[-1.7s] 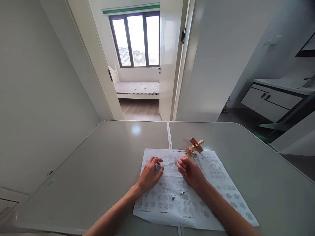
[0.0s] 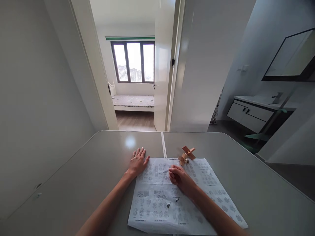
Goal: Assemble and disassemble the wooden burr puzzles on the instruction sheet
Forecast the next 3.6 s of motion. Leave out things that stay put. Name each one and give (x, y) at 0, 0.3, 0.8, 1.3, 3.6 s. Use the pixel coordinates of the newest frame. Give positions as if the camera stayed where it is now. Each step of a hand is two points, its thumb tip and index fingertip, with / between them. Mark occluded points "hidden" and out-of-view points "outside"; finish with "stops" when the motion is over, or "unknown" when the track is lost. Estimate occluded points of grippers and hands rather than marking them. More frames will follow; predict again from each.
left hand: (148, 157)/(146, 151) (147, 157)/(146, 151) (147, 158)/(146, 151) (145, 154)/(143, 150) (139, 148)/(140, 147)
right hand: (169, 169)/(174, 175) (168, 170)/(174, 176) (167, 170)/(173, 176) (164, 174)/(163, 168) (186, 147)/(187, 144)

